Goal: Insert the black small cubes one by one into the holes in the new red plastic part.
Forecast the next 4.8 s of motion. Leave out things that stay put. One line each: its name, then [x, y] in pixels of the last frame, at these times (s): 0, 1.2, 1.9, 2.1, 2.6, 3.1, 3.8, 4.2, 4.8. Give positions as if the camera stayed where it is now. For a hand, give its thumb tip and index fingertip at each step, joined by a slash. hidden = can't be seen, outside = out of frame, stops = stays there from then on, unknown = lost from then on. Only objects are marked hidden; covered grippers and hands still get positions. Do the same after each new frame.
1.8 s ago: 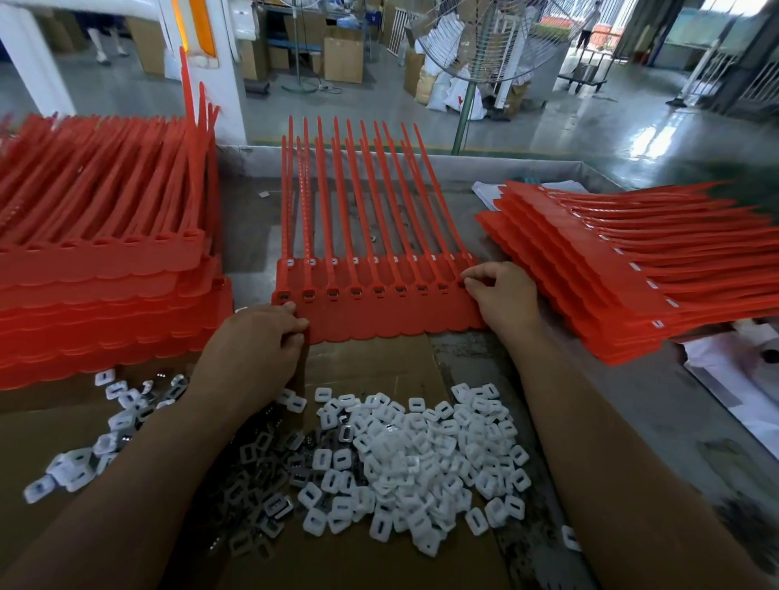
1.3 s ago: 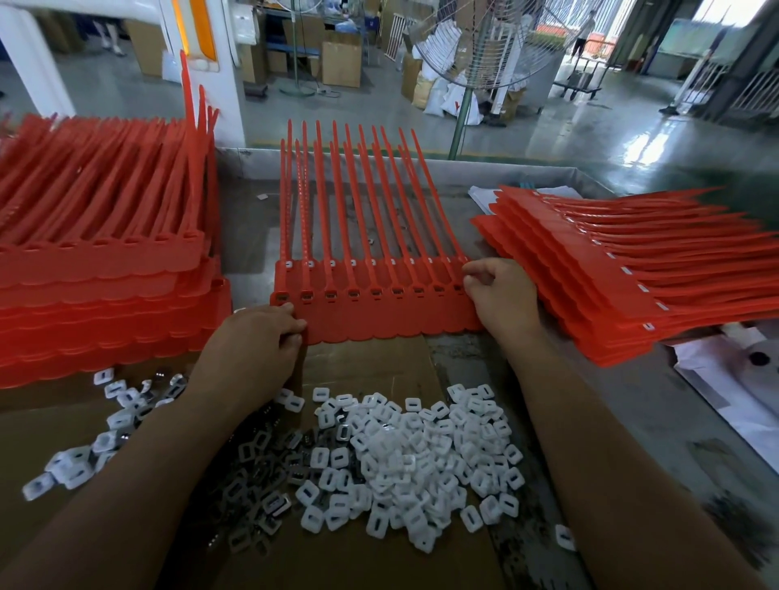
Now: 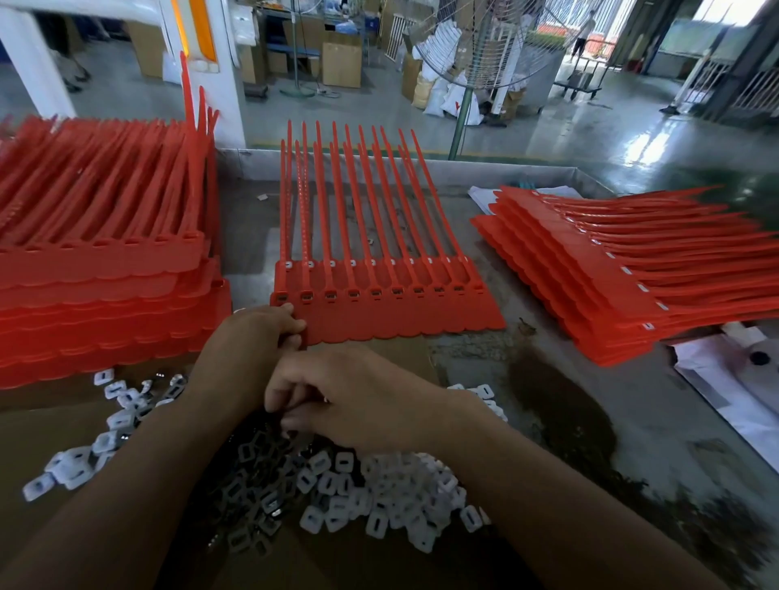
small dark metal insert: hidden [309, 395] [480, 281] [477, 283] stops
right hand: [285, 412]/[274, 403] [310, 389]/[300, 385] [486, 281]/[474, 273] [483, 282]/[468, 277] [481, 283]/[471, 280] [479, 282]/[471, 280] [489, 293]/[472, 276] [499, 295]/[480, 270] [348, 365]/[340, 361]

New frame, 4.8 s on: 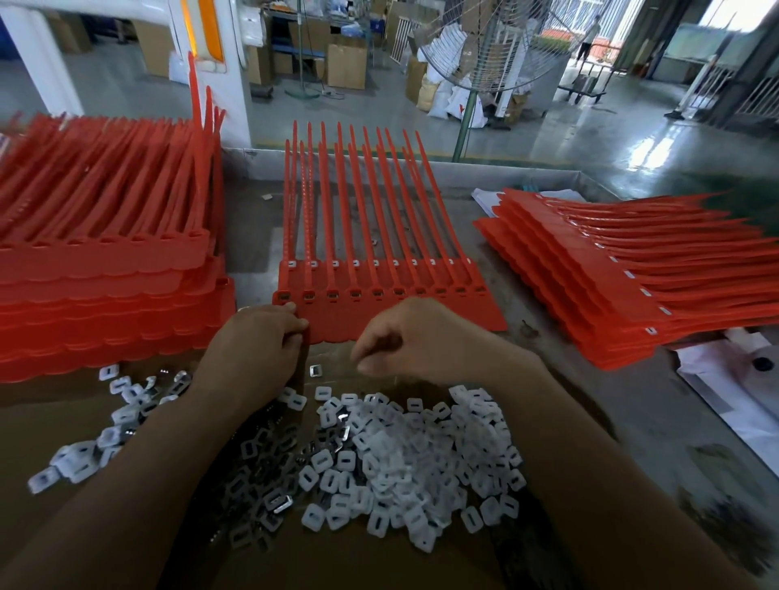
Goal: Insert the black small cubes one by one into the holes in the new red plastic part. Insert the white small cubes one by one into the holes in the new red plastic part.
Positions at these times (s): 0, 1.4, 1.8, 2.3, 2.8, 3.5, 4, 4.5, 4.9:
small white plastic cube: hidden [345, 352] [301, 290] [285, 296] stops
left hand: [296, 322]/[307, 305] [301, 315]/[306, 315] [298, 325]/[305, 322] [301, 326]/[304, 326] [299, 325]/[304, 327] [299, 326]/[306, 328] [296, 323]/[300, 332] [301, 319]/[304, 327] [300, 319]/[299, 336]
right hand: [353, 364]/[345, 360] [338, 351]/[332, 348] [299, 286]/[292, 281] [282, 288]/[278, 286] [284, 282]/[289, 277] [290, 290]/[283, 289] [305, 387]/[313, 379] [340, 387]/[332, 382] [337, 405]/[332, 403]

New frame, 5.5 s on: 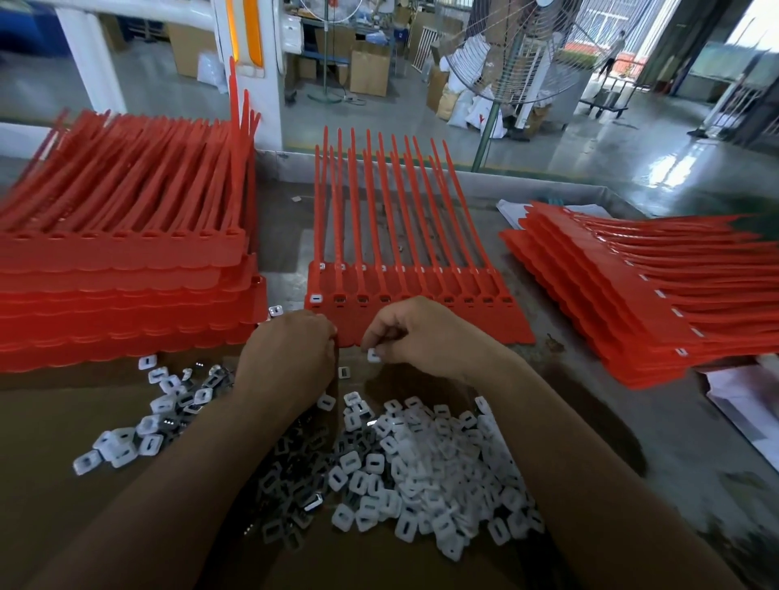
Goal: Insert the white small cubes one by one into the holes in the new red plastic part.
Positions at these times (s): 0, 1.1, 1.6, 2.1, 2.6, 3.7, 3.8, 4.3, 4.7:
small white plastic cube: [372, 355] [336, 297] stops
small white plastic cube: hidden hidden hidden hidden hidden [419, 359] [421, 347] [378, 292] [359, 298]
right hand: [367, 353]/[359, 354] [338, 291]/[326, 287] [339, 286]/[340, 279] [337, 292]/[330, 284] [368, 347]/[363, 345] [407, 367]/[407, 355] [406, 361]/[403, 344] [374, 289]/[368, 281] [354, 292]/[350, 289]

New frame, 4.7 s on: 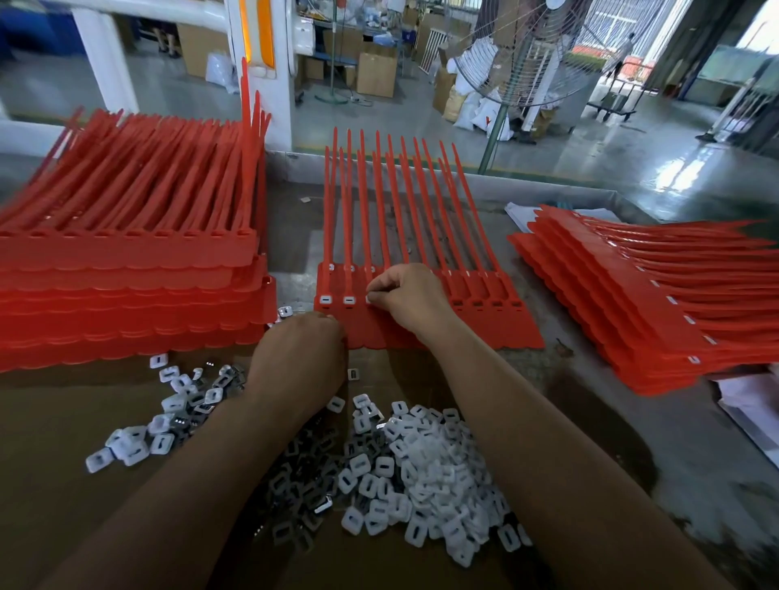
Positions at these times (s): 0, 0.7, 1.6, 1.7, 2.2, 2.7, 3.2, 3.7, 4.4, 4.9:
small white plastic cube: hidden hidden hidden hidden hidden hidden [407, 333] [394, 299] stops
right hand: [364, 294]/[360, 290] [360, 300]/[370, 285] [384, 311]/[379, 308] [383, 342]/[382, 339] [388, 416]/[385, 411] [392, 406]/[393, 402] [401, 329]/[402, 330] [392, 292]/[390, 299] [388, 298]/[394, 293] [394, 294]/[404, 294]

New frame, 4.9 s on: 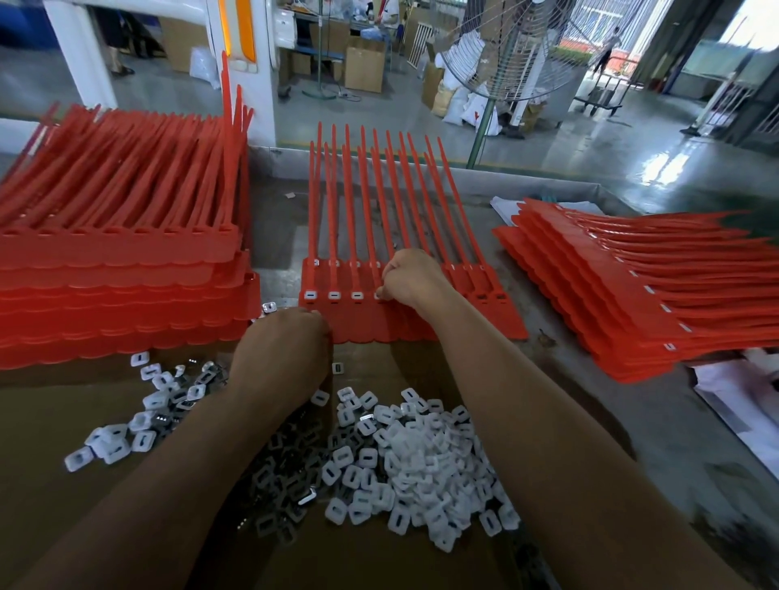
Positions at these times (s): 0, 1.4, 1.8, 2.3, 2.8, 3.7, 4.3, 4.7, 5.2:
small white plastic cube: hidden [407, 397] [410, 382] [418, 312] [401, 294] stops
right hand: [379, 288]/[389, 289] [399, 403]/[394, 393] [401, 388]/[395, 381] [413, 309]/[414, 310] [398, 287]/[395, 291] [397, 290]/[400, 282] [404, 295]/[396, 296] [410, 330]/[410, 330] [409, 404]/[401, 392]

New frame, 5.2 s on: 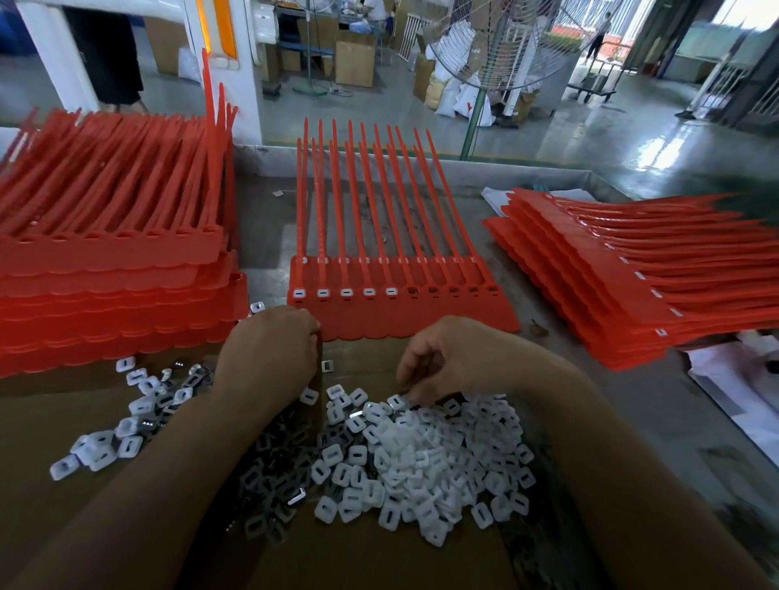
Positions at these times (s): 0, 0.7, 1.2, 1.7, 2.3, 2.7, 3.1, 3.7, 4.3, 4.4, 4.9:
small white plastic cube: hidden [414, 384] [425, 295] [412, 289] stops
small white plastic cube: hidden hidden hidden hidden hidden hidden hidden hidden [423, 377] [429, 362] [438, 322]
right hand: [401, 401]/[393, 388] [406, 382]/[399, 379] [421, 294]/[421, 292] [408, 288]/[408, 287] [409, 291]/[414, 287] [414, 290]/[418, 286] [414, 286]/[416, 283] [413, 380]/[408, 372] [412, 376]/[418, 374] [419, 355]/[424, 356] [432, 323]/[434, 315]

